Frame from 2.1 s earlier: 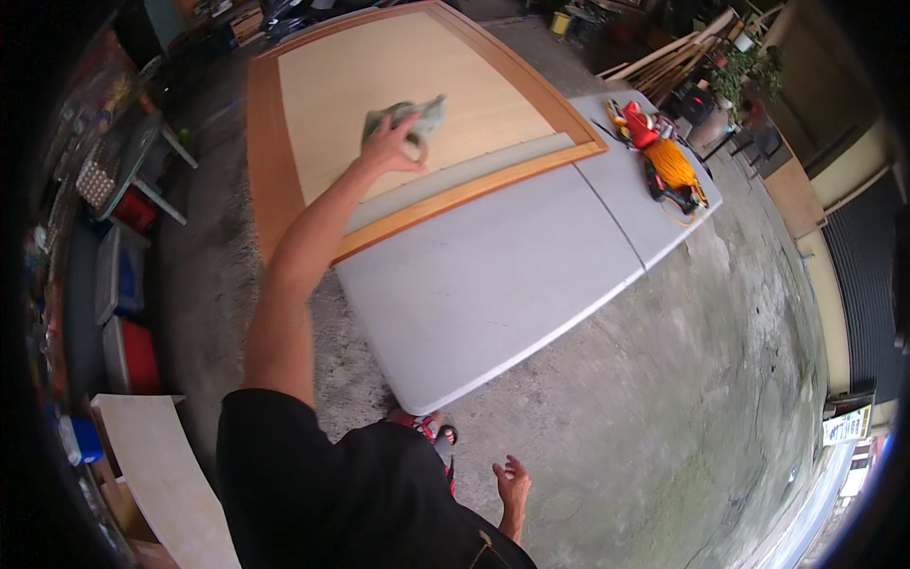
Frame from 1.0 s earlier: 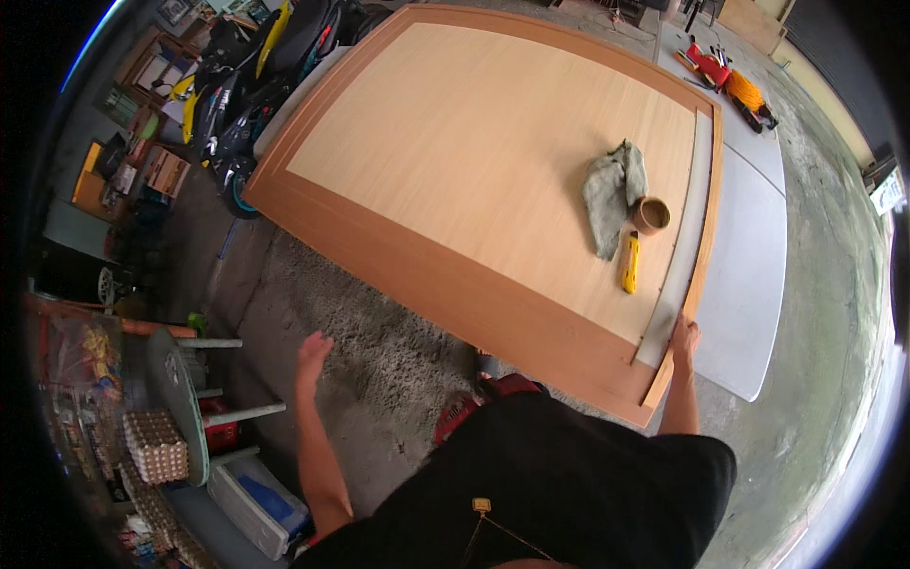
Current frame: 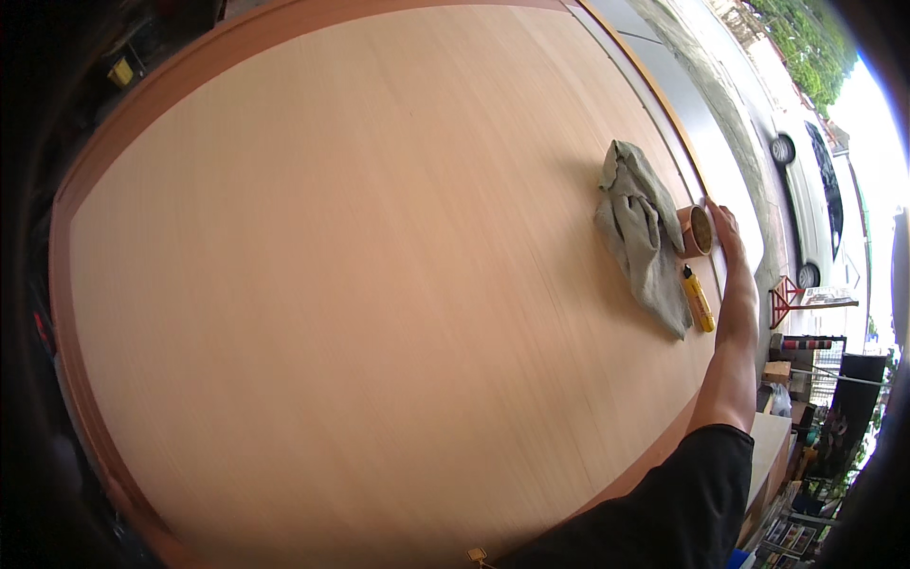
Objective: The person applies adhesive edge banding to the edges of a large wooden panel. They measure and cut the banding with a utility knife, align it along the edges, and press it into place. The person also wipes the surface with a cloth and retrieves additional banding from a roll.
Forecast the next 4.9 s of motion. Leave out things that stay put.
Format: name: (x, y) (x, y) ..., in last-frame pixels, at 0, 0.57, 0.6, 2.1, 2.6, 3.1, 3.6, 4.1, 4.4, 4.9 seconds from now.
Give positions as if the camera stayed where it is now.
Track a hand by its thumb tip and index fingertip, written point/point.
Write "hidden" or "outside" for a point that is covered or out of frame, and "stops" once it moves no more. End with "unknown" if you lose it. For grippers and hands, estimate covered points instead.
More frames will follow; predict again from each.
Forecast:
large framed wooden panel: (370, 256) (371, 254) (371, 256) (378, 256) (382, 264) (378, 279) (373, 284) (403, 277) (431, 313) (431, 313)
left hand: (125, 469)/(126, 480) (133, 471)/(134, 483) (133, 472)/(134, 484) (143, 471)/(141, 483) (145, 474)/(142, 485) (142, 474)/(137, 484) (146, 475)/(140, 485) (145, 453)/(134, 462) (182, 493)/(162, 497) outside
right hand: (708, 199)/(716, 209) (705, 196)/(714, 213) (706, 196)/(714, 213) (708, 189)/(718, 210) (705, 185)/(715, 204) (702, 181)/(713, 197) (699, 178)/(709, 194) (706, 191)/(709, 193) (754, 305)/(760, 301) (831, 347)/(835, 329)

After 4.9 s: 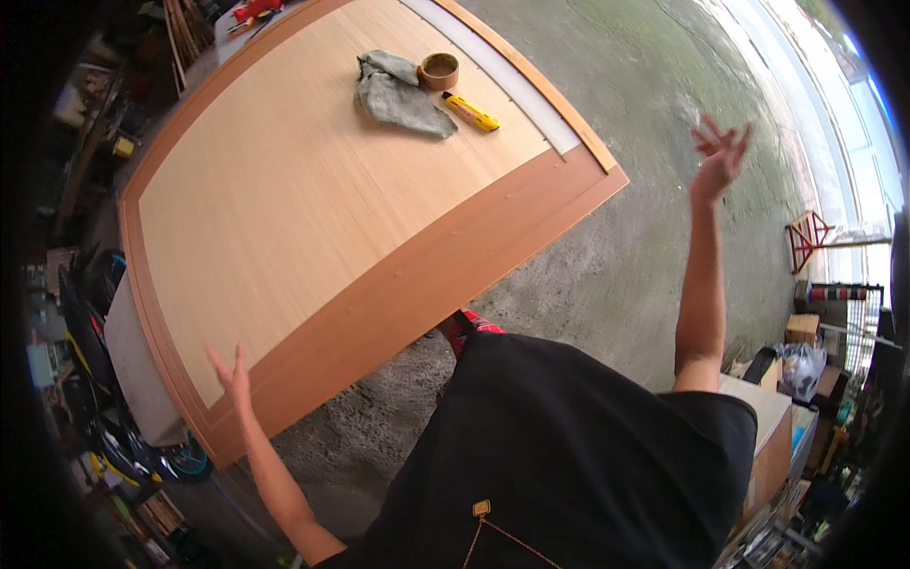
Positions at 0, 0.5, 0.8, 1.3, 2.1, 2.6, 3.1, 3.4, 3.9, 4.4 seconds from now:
nearly empty brown tape roll: (439, 71) (439, 71) (424, 77) outside outside outside outside outside outside outside
left hand: (235, 348)/(202, 344) (441, 155)/(407, 126) (433, 96)/(410, 93) (575, 27)/(563, 9) outside outside outside outside outside outside
right hand: (709, 131)/(726, 120) (616, 271)/(608, 241) (706, 154)/(706, 152) (588, 13)/outside outside outside outside outside outside outside

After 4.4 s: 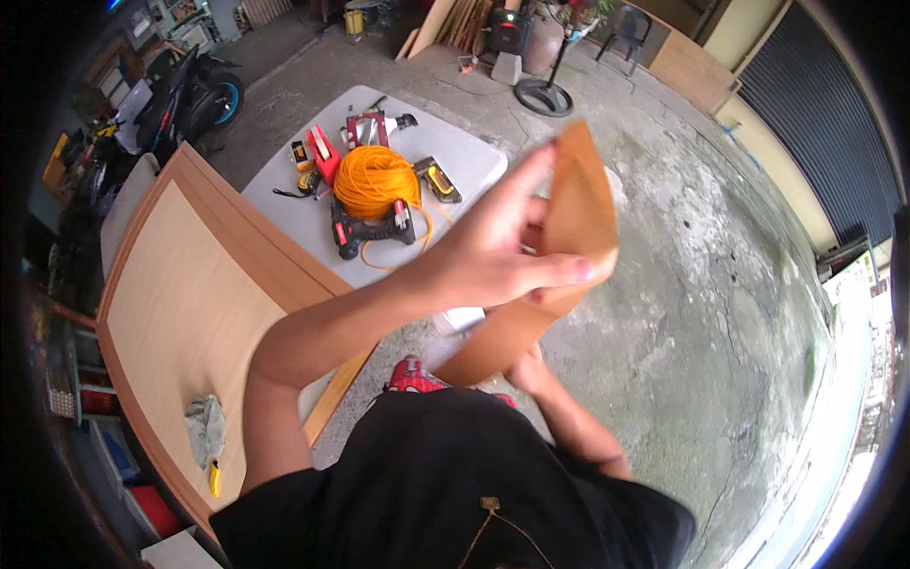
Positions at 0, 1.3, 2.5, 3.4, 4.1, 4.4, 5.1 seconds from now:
nearly empty brown tape roll: (461, 316) (558, 58) (660, 451) outside hidden hidden hidden
left hand: (581, 272)/(558, 146) (563, 82)/(559, 72) (617, 410)/(645, 465) outside unknown
right hand: (487, 336)/(479, 314) (564, 68)/(559, 71) (649, 424)/(565, 473) outside unknown

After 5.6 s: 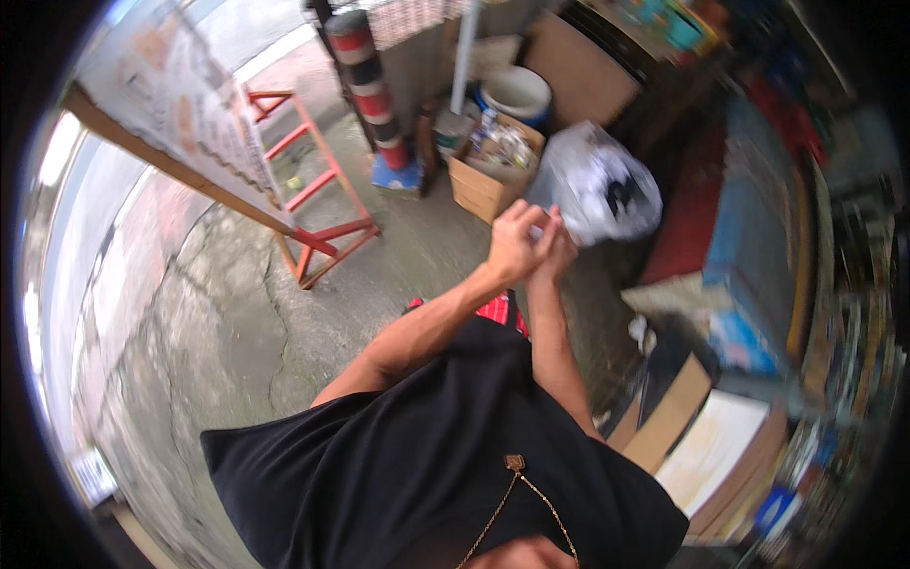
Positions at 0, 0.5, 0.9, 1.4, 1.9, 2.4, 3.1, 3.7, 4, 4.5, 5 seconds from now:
nearly empty brown tape roll: (540, 232) (471, 154) (514, 149) hidden hidden hidden hidden hidden hidden hidden hidden
left hand: (556, 221)/(544, 227) (442, 134)/(446, 145) (428, 283)/(429, 296) (444, 372)/(449, 372) (454, 486)/(459, 482) (456, 513)/(460, 507) outside outside outside outside outside
right hand: (554, 216)/(542, 213) (471, 153)/(469, 144) (501, 156)/(498, 135) (385, 280)/(381, 272) (397, 352)/(399, 338) (305, 529)/(301, 521) (360, 556)/(360, 551) outside outside outside outside

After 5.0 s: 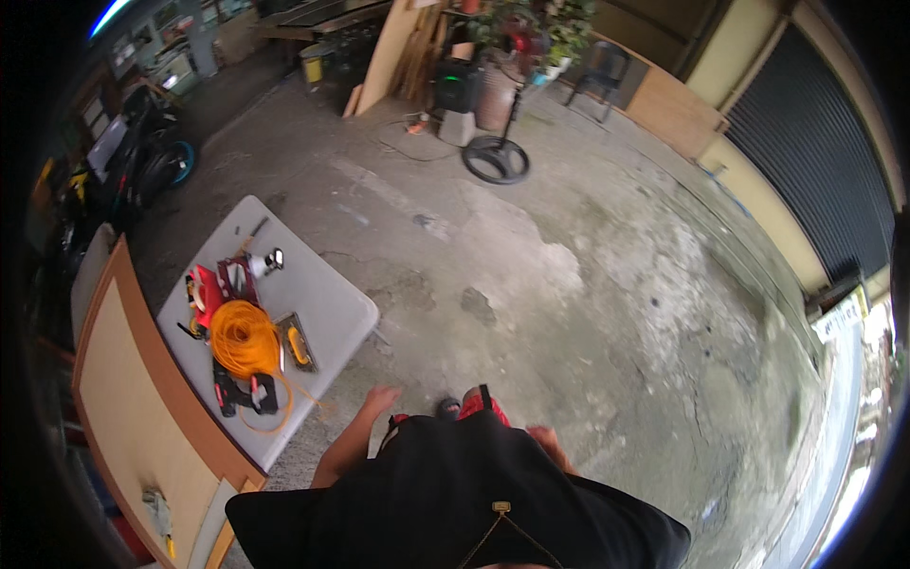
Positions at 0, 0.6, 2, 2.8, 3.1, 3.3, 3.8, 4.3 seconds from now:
left hand: (393, 396)/(387, 401) (375, 297)/(377, 312) (295, 86)/(295, 89) (390, 25)/(389, 28) (418, 16)/(417, 20) (424, 11)/(422, 15) (430, 11)/(428, 13) outside
right hand: (526, 425)/(523, 425) (506, 195)/(504, 197) (366, 87)/(368, 89) (421, 11)/(424, 14) (448, 32)/(448, 34) (434, 41)/(432, 43) outside/(483, 2) outside

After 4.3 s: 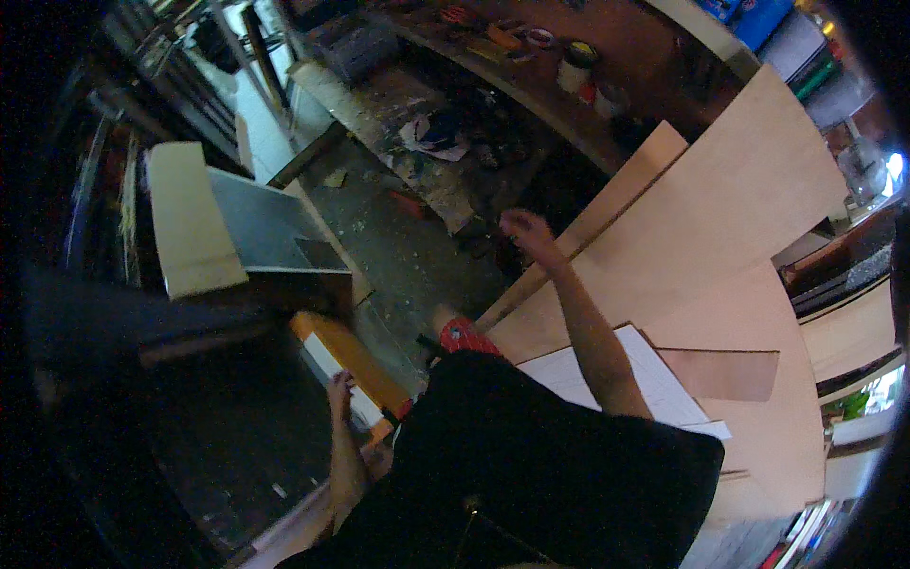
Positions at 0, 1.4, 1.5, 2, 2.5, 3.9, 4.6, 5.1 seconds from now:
full brown tape roll: (537, 37) (513, 8) (489, 21) (424, 100) (449, 258) outside outside outside
left hand: (346, 373)/(351, 377) (465, 54)/(477, 55) (477, 37)/(493, 45) (426, 103)/(430, 117) (418, 271)/(443, 268) outside outside outside
right hand: (502, 225)/(502, 219) (520, 43)/(531, 32) (494, 56)/(505, 42) (542, 63)/(556, 67) (456, 275)/(448, 272) outside outside outside

